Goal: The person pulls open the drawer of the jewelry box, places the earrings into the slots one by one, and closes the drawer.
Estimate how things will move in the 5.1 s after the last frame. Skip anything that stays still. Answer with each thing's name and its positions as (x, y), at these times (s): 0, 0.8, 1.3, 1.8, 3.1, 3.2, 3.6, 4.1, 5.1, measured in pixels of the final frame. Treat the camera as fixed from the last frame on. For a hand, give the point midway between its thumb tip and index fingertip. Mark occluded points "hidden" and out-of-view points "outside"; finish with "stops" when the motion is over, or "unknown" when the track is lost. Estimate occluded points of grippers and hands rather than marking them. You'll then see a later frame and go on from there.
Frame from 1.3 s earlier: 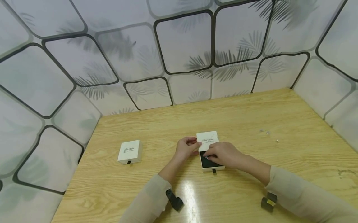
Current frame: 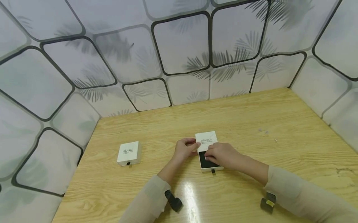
right hand: (206, 159) (213, 151) (224, 146) (233, 144) (263, 135) (265, 133) (272, 133) (274, 135) (273, 140)

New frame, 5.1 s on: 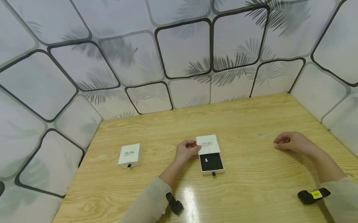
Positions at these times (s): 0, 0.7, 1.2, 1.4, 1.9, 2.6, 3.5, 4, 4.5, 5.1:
small silver earring: (275, 144) (274, 144) (274, 145) (275, 145) (266, 144) (258, 145) (247, 147) (236, 149) (226, 152) (216, 159)
right hand: (273, 144) (274, 144) (273, 144) (273, 143) (266, 142) (257, 145) (246, 147) (234, 149) (225, 152) (215, 159)

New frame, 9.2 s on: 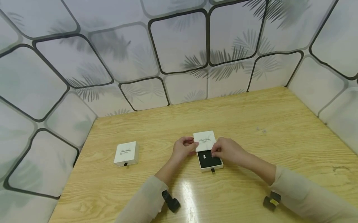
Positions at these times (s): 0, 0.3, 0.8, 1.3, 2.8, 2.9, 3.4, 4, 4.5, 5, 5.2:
right hand: (212, 155) (214, 154) (214, 155) (213, 157) (212, 156) (212, 156) (212, 156) (214, 160) (220, 167) (221, 176) (219, 176)

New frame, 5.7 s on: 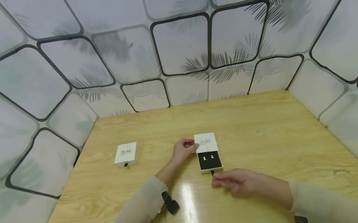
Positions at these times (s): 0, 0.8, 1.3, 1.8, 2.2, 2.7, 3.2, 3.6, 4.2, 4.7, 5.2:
right hand: (214, 176) (211, 172) (209, 171) (209, 168) (208, 167) (208, 165) (207, 163) (207, 161) (207, 158) (207, 156) (209, 154)

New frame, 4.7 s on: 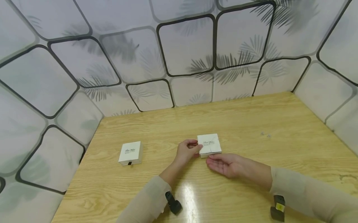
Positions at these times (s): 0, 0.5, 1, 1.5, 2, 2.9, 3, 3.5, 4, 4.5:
white jewelry box with drawer: (209, 146) (209, 145) (209, 145) (209, 145) (209, 145) (209, 144) (210, 143) (208, 140) (207, 135) (205, 131)
left hand: (200, 144) (200, 144) (200, 143) (200, 143) (200, 144) (200, 142) (200, 142) (199, 137) (198, 133) (197, 129)
right hand: (210, 156) (212, 155) (222, 152) (222, 148) (218, 143) (218, 142) (218, 141) (217, 137) (215, 132) (213, 128)

